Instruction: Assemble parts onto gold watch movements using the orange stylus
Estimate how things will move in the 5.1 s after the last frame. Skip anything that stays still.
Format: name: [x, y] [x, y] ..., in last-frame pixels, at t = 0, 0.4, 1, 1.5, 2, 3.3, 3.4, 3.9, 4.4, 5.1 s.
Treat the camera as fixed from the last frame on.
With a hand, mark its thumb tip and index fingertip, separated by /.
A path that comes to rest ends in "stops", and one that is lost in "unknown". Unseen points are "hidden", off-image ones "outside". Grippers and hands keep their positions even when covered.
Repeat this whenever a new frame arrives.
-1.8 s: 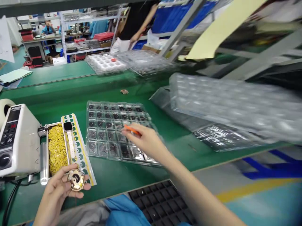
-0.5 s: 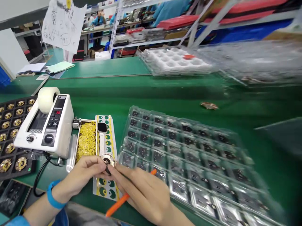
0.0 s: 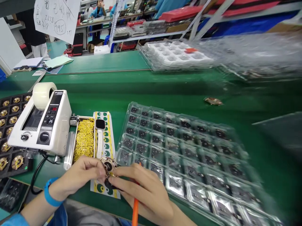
orange stylus: [136, 204] [148, 160] [141, 160] [132, 161] [128, 160] [116, 159] [120, 159] [123, 186] [118, 175] [122, 182]
gold watch case: [109, 167] [105, 159] [105, 158] [108, 161] [108, 161] [106, 165] [106, 165] [103, 160] [102, 163] [103, 164]
dark watch dial: [108, 183] [116, 160] [113, 159] [108, 162] [108, 161] hidden hidden hidden hidden hidden
left hand: [111, 172]/[103, 182] [106, 163]/[108, 147] [106, 163]/[109, 146] [111, 168]/[114, 150] [111, 169]/[114, 151] [113, 164]/[107, 165] [110, 165]/[104, 166] [109, 160]/[102, 151] [112, 163]/[103, 156] [113, 165]/[106, 160]
right hand: [122, 177]/[108, 182] [123, 156]/[121, 164] [115, 156]/[117, 165] [114, 158]/[113, 167] [114, 157]/[112, 165] [108, 159]/[114, 170] [108, 159]/[114, 169] [113, 167]/[104, 165] [110, 160]/[105, 160] [112, 165]/[107, 164]

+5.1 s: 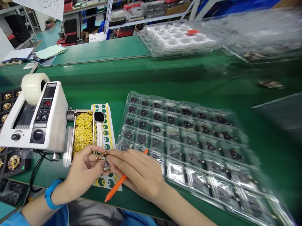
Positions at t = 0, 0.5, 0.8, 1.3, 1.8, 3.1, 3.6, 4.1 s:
orange stylus: [125, 178] [121, 173] [133, 180] [128, 187] [127, 174] hidden hidden [134, 157]
gold watch case: [103, 159] [102, 158] [102, 161] [98, 161] [98, 156] hidden hidden [113, 163]
left hand: [114, 161]/[106, 155] [112, 162]/[105, 154] [108, 157]/[97, 155] [111, 166]/[100, 161] [109, 157]/[100, 157] [23, 159]/[33, 164] [43, 161]/[44, 178] [115, 165]/[108, 178]
right hand: [113, 160]/[107, 159] [109, 155]/[106, 157] [114, 159]/[112, 157] [108, 162]/[110, 174] [108, 159]/[111, 171] unknown

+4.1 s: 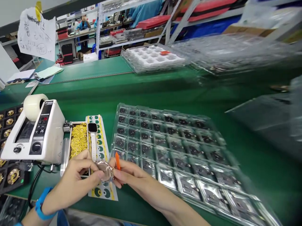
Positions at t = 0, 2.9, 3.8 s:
orange stylus: [118, 163] [143, 139] [132, 176]
gold watch case: [105, 171] [123, 97] [123, 97]
gold watch case: hidden outside [91, 155]
left hand: [103, 171]/[99, 184] outside [90, 158]/[93, 145]
right hand: [112, 168]/[114, 179] [130, 139]/[125, 148] [113, 166]/[107, 172]

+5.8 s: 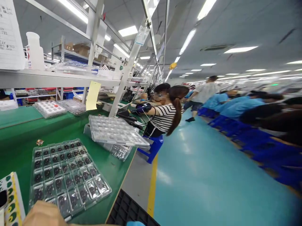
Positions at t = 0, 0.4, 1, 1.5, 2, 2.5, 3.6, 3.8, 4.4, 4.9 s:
orange stylus: hidden outside outside [34, 221] outside [82, 172] outside outside outside outside

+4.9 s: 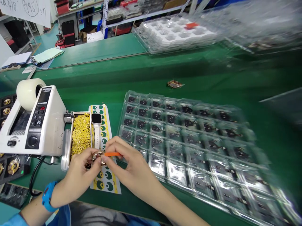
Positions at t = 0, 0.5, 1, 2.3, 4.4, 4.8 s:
orange stylus: [112, 154] [124, 183] [120, 177] [119, 173] [125, 157] [125, 155]
gold watch case: [97, 159] [99, 158] [99, 160] [93, 162] [104, 154] [105, 160]
left hand: [102, 158]/[104, 158] [106, 158]/[93, 156] [104, 160]/[102, 154] [102, 165]/[95, 163] [28, 165]/[34, 175] [100, 165]/[91, 180]
right hand: [105, 152]/[108, 162] [112, 162]/[103, 162] [107, 161]/[102, 159] [99, 162]/[105, 175] [110, 162]/[105, 159] [113, 158]/[111, 167]

